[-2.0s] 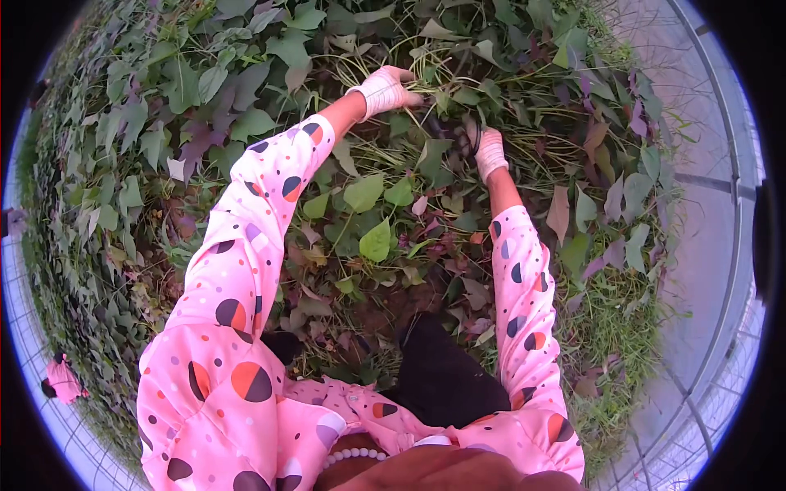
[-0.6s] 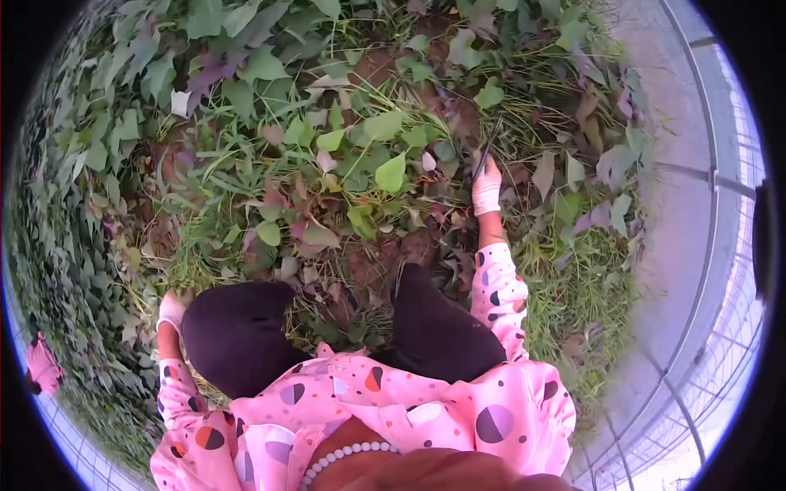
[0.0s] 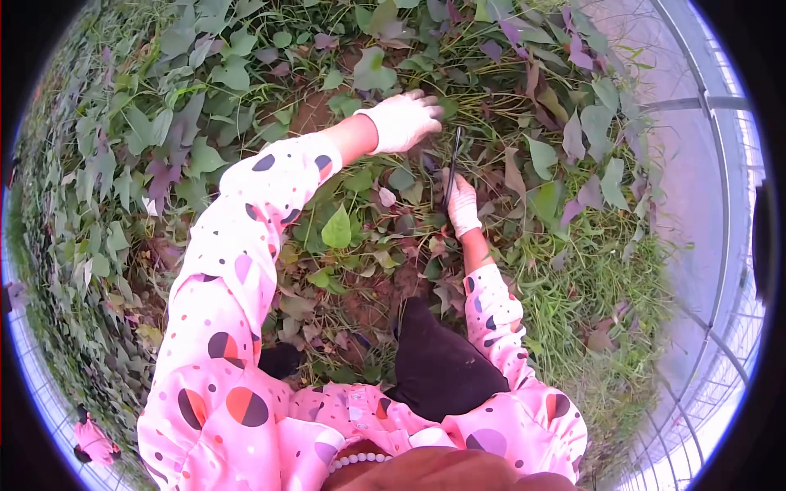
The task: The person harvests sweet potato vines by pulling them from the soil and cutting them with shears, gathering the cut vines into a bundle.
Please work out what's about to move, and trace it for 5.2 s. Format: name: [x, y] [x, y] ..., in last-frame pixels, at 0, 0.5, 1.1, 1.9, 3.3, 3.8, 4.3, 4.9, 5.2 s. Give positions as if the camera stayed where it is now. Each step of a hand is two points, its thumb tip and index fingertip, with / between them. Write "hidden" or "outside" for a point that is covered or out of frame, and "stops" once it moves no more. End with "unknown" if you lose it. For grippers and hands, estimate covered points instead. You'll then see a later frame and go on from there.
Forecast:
black shears: [453, 163] [436, 155] [430, 166] [428, 123] [420, 148] [432, 110] [423, 119] [430, 118] [440, 121]
bundle of sweet potato vines: hidden [414, 80] [460, 91] [403, 56] [337, 68] [360, 105] [369, 44] [353, 81] [354, 82]
left hand: [412, 127]/[429, 118] [389, 80]/[394, 75] [442, 97]/[439, 88] [403, 71]/[394, 70] [328, 114]/[324, 106] [358, 120]/[372, 106] [403, 90]/[404, 75] [382, 89]/[377, 82] [388, 96]/[376, 84]
right hand: [446, 172]/[440, 179] [431, 137]/[421, 158] [428, 162]/[424, 163] [428, 98]/[413, 121] [414, 126]/[415, 154] [428, 99]/[410, 104] [429, 96]/[401, 103] [432, 90]/[413, 96] [437, 92]/[420, 110]

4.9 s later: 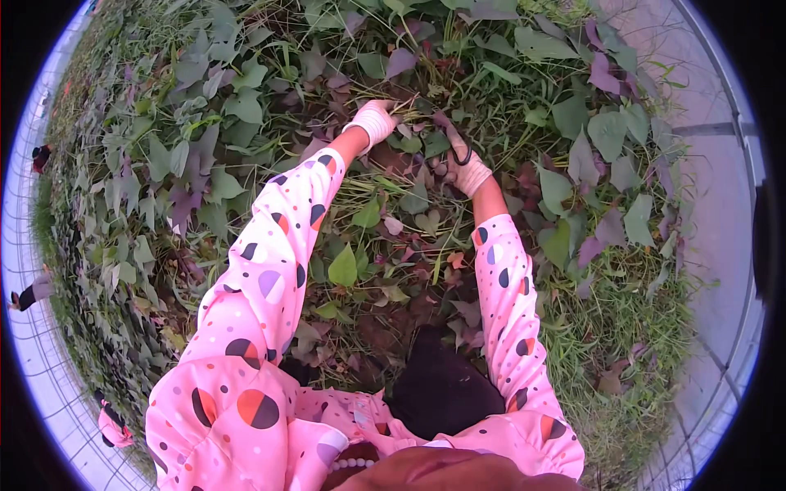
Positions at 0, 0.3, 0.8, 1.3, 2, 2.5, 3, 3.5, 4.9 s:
black shears: [450, 150] [460, 152] [459, 146] [473, 151] [461, 135] [461, 133] [458, 80] [471, 107] [543, 238]
bundle of sweet potato vines: [375, 108] [375, 109] [370, 117] [297, 203] [355, 130] [359, 166] [358, 163] [360, 163] [401, 204]
left hand: [403, 117]/[399, 108] [408, 124]/[398, 111] [406, 128]/[395, 117] [304, 212]/[295, 211] [394, 144]/[404, 113] [387, 178]/[397, 144] [387, 177]/[400, 142] [388, 172]/[399, 145] [434, 226]/[430, 213]
right hand: [450, 121]/[433, 125] [457, 123]/[440, 140] [441, 122]/[439, 137] [461, 125]/[457, 150] [455, 126]/[471, 132] [455, 123]/[470, 127] [452, 77]/[463, 89] [449, 99]/[454, 113] [541, 238]/[539, 242]

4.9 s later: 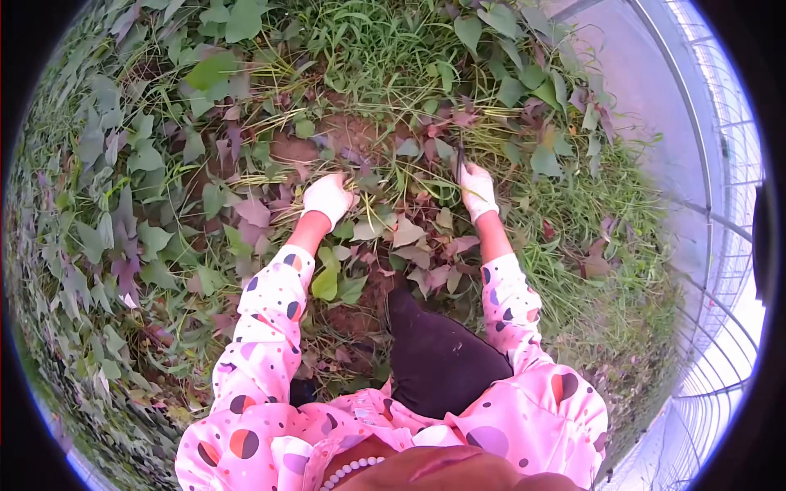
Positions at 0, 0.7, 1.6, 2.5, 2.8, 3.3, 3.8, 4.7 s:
black shears: [461, 160] [435, 180] [427, 166] [485, 130] [484, 137] [467, 118] [468, 107] [475, 86]
bundle of sweet potato vines: [313, 187] [313, 182] [331, 139] [299, 166] stops
left hand: [352, 193]/[343, 184] [352, 182]/[364, 155] [367, 135]/[371, 129] [331, 169]/[320, 159] stops
right hand: [458, 160]/[459, 166] [429, 174]/[439, 185] [423, 142]/[403, 149] [487, 117]/[477, 128] [483, 124]/[475, 134] [465, 107]/[476, 121] [466, 100]/[477, 115] [486, 96]/[487, 89]

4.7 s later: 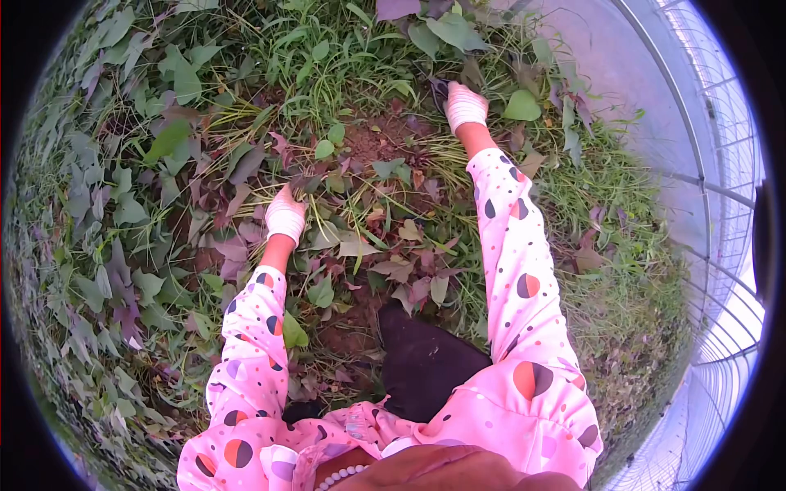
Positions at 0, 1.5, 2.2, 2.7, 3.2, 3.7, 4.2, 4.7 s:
black shears: [440, 92] [495, 137] [500, 130] [503, 125] [514, 89] [504, 102] [481, 114] [426, 145]
bundle of sweet potato vines: [278, 196] [295, 229] [322, 249] [335, 241] [339, 227] [336, 217] [331, 228] [381, 177]
left hand: [303, 202]/[291, 186] [281, 235]/[281, 220] [331, 259]/[332, 235] [332, 243]/[347, 230] [345, 242]/[350, 221] [344, 228]/[348, 203] [343, 235]/[342, 211] [391, 201]/[416, 160]
right hand: [452, 101]/[452, 93] [496, 130]/[493, 144] [503, 127]/[509, 131] [506, 123]/[511, 126] [508, 96]/[513, 99] [496, 106]/[503, 112] [490, 117]/[496, 115] [414, 166]/[410, 169]

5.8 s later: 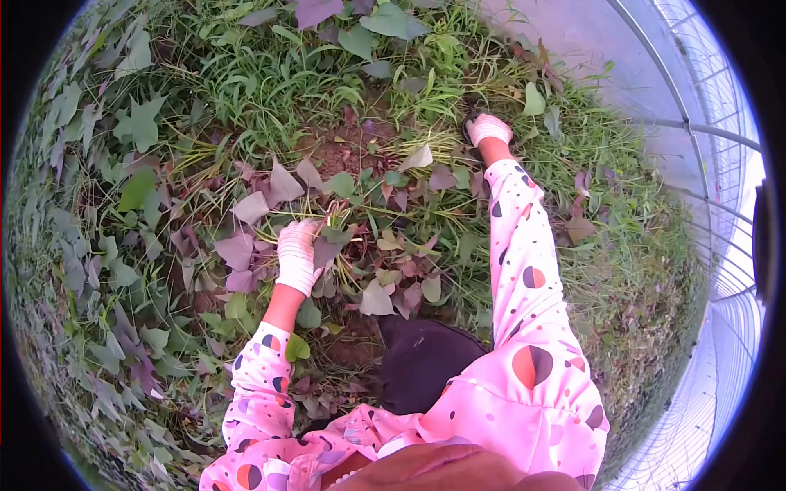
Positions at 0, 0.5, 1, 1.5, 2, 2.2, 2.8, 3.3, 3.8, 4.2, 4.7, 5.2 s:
black shears: [469, 125] [468, 127] [477, 128] [479, 123] [511, 100] [493, 89] [531, 120] [325, 200] [269, 222] [372, 91] [313, 107] [365, 110]
bundle of sweet potato vines: [313, 231] [317, 232] [319, 232] [322, 234] [320, 232] [320, 232] [310, 234] [293, 240] [254, 290] [202, 324] [250, 266] [251, 262]
leafy vine sprig: hidden hidden hidden hidden hidden [515, 82] [530, 96] [285, 171] hidden hidden hidden hidden
left hand: [325, 240]/[322, 223] [339, 246]/[328, 226] [337, 247]/[329, 227] [340, 252]/[330, 232] [338, 253]/[330, 232] [345, 253]/[332, 231] [325, 256]/[312, 229] [318, 269]/[318, 222] [230, 285]/[221, 266] [172, 323]/[183, 323] [278, 260]/[270, 256] [282, 259]/[274, 248]
right hand: [469, 121]/[482, 127] [470, 121]/[482, 128] [476, 127]/[488, 137] [477, 121]/[487, 129] [502, 93]/[509, 101] [474, 92]/[486, 100] [509, 111]/[510, 100] [334, 225]/[323, 224] [277, 230]/[275, 238] [362, 86]/[359, 97] [311, 97]/[326, 101] [357, 91]/[349, 112]

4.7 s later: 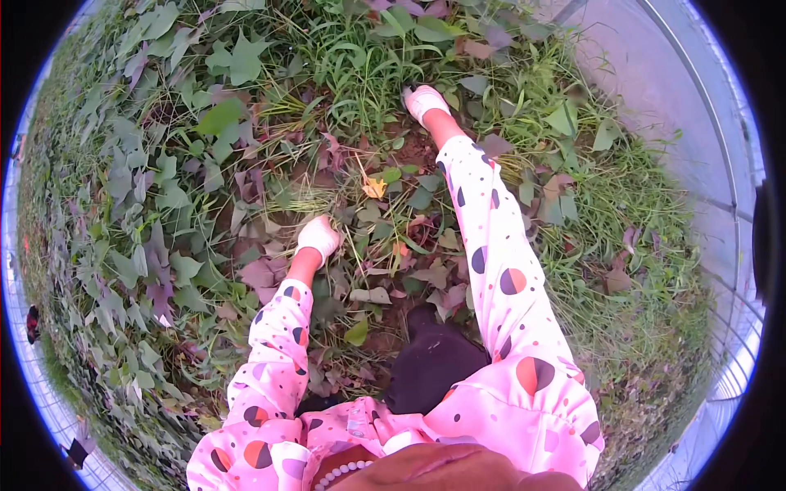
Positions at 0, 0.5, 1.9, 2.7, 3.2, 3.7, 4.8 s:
black shears: [407, 98] [454, 115] [444, 89] [429, 115] [446, 98] [430, 100] [418, 68]
bundle of sweet potato vines: [305, 227] [305, 225] [307, 221] [308, 220] [306, 219] [306, 220] [354, 184]
left hand: [335, 229]/[326, 224] [336, 230]/[330, 219] [338, 231]/[333, 221] [337, 231]/[335, 220] [336, 231]/[334, 220] [337, 233]/[334, 221] [381, 190]/[370, 168]
right hand: [407, 88]/[420, 96] [451, 95]/[438, 113] [441, 82]/[458, 87] [429, 115]/[445, 114] [430, 79]/[432, 106] [418, 79]/[416, 101] [416, 71]/[420, 67]

